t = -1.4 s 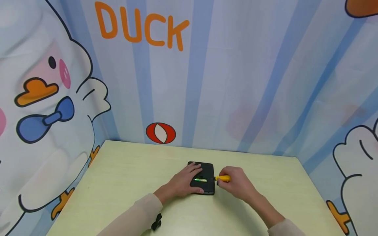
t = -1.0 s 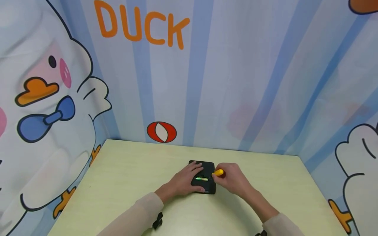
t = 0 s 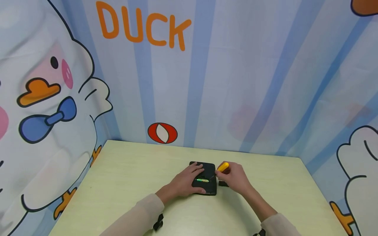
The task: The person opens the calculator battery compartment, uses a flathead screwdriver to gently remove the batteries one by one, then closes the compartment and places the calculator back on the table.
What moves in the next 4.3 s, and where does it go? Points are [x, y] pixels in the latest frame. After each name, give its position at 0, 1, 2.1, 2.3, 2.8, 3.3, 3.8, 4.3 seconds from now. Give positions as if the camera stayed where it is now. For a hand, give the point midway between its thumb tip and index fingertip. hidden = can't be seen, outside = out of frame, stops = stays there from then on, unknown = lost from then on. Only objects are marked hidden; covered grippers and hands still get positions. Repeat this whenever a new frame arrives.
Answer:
yellow-handled flathead screwdriver: [219, 171] [218, 173] [226, 177] [225, 178] [226, 183] [227, 183] [230, 179] [236, 178]
right hand: [214, 169] [214, 170] [221, 172] [222, 174] [223, 180] [224, 180] [226, 175] [231, 174]

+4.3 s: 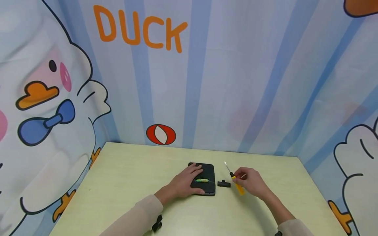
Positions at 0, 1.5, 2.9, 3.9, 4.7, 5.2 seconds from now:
yellow-handled flathead screwdriver: [234, 178] [240, 185] [241, 187] [239, 193] stops
right hand: [230, 174] [236, 180] [235, 182] [227, 176] [218, 175] [215, 176]

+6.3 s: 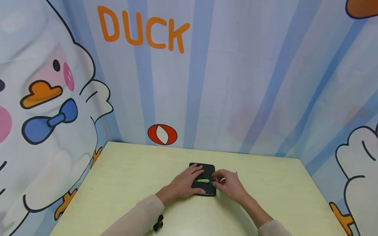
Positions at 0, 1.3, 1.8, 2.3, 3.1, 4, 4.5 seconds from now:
green battery: [203, 180] [203, 181] [203, 181] [204, 181] [206, 180] [210, 176] [215, 176]

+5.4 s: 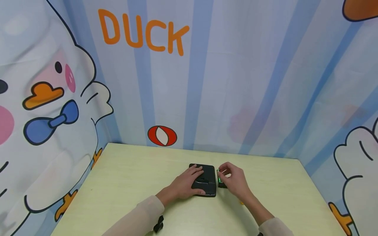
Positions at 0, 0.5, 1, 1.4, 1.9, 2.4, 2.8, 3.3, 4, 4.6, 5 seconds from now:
green battery: [219, 176] [221, 177] [222, 179] [224, 183] [224, 190] [225, 194] stops
right hand: [215, 167] [217, 169] [219, 171] [220, 174] [221, 180] [222, 184] [221, 185] [221, 186] [223, 184] [222, 178] [222, 178]

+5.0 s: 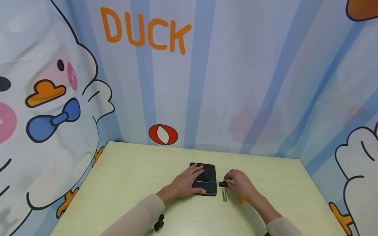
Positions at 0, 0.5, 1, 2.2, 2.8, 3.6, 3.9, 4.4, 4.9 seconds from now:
small black battery cover: [224, 184] [225, 184] [225, 184] [224, 180] [221, 178] [218, 178] [214, 178] [209, 177] [205, 177]
right hand: [222, 177] [221, 179] [222, 179] [220, 177] [217, 175] [213, 174] [211, 174] [206, 173] [203, 174]

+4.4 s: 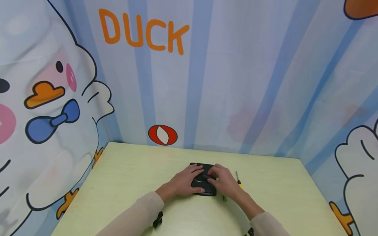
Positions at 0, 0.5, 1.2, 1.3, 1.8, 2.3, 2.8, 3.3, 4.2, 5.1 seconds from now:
small black battery cover: [209, 177] [204, 177] [202, 178] stops

